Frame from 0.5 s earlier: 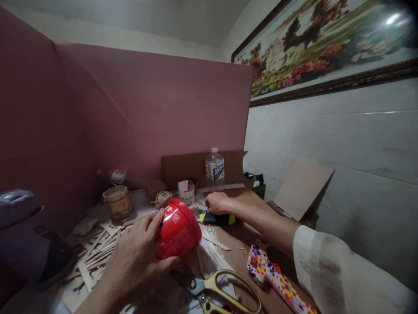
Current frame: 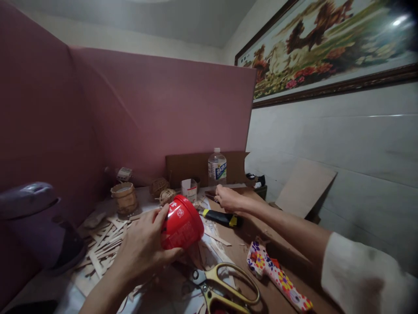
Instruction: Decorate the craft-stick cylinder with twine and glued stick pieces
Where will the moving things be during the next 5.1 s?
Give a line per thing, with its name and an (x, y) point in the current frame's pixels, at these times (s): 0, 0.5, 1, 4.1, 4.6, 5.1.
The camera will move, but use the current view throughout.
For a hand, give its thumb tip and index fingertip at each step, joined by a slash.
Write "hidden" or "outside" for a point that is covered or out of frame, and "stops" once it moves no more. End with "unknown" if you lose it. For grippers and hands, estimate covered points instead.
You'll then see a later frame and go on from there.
small dark snips: (212, 196) (202, 235) (202, 234) hidden (196, 232) (196, 232)
left hand: (178, 244)/(172, 206) (179, 245)/(171, 206) (178, 246)/(172, 205) (190, 235)/(176, 212) (191, 238)/(178, 211) (189, 238)/(177, 209)
right hand: (212, 201)/(213, 196) (203, 239)/(200, 253) (203, 240)/(198, 250) (203, 256)/(204, 255) (185, 245)/(188, 242) (186, 241)/(188, 235)

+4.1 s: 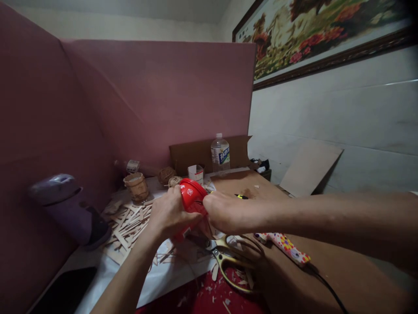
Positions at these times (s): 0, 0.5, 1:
right hand: (212, 226)/(213, 223) (195, 219)/(198, 217) (196, 216)/(198, 213)

